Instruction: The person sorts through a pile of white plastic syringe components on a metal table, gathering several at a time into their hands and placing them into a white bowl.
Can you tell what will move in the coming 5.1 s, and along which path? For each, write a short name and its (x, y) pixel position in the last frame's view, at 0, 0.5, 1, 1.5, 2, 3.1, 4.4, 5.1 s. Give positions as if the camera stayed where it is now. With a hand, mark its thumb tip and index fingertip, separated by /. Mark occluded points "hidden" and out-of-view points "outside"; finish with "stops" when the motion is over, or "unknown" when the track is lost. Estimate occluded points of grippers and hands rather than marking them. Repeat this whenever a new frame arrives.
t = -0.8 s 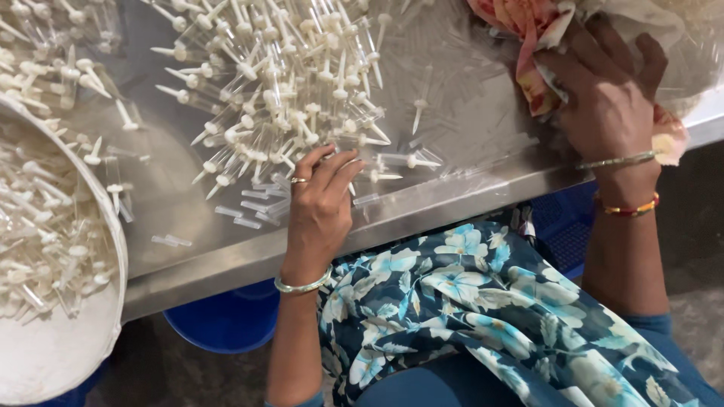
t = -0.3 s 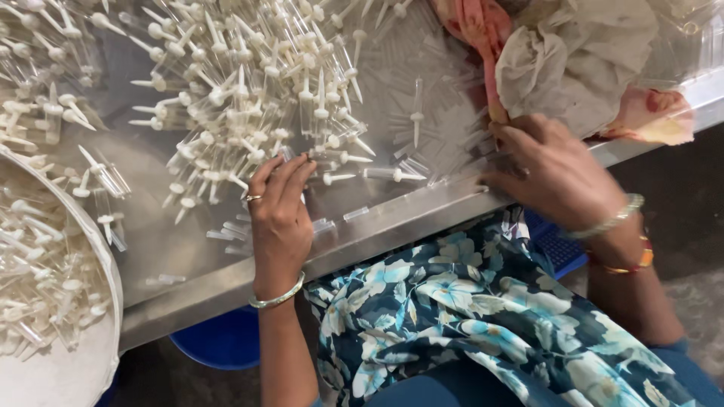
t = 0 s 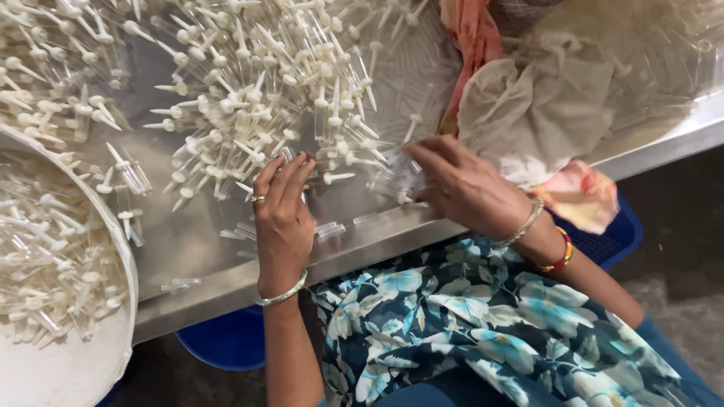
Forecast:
bunch of white syringe components: hidden hidden (253, 208) (293, 190) (309, 153) (306, 132) (363, 129) hidden
left hand: (297, 195)/(310, 161) (287, 194)/(289, 164) (240, 200)/(244, 175) (304, 176)/(300, 168) (323, 151)/(303, 134) (311, 141)/(291, 126) (367, 147)/(367, 141) (395, 123)/(392, 117)
right hand: (429, 188)/(425, 138) (458, 125)/(443, 90) (426, 92)/(393, 63) (383, 159)/(367, 144) (369, 132)/(367, 106) (351, 144)/(336, 112) (399, 149)/(401, 114) (419, 177)/(411, 135)

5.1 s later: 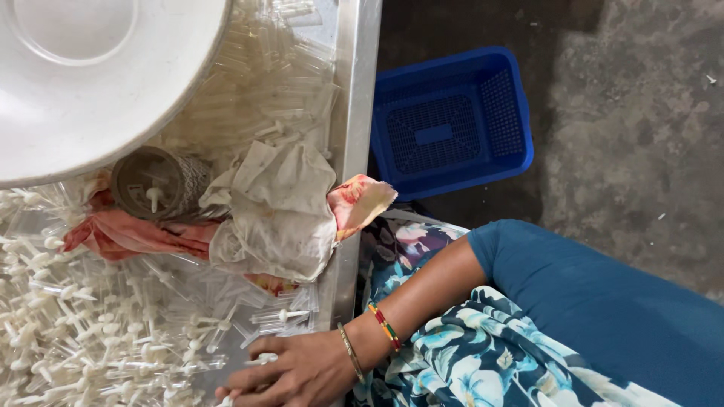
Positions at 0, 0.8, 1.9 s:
left hand: (246, 365)/(247, 349) (288, 315)/(279, 304) outside/(313, 401)
right hand: outside/(244, 402) (256, 361)/(253, 348) (287, 359)/(257, 364)

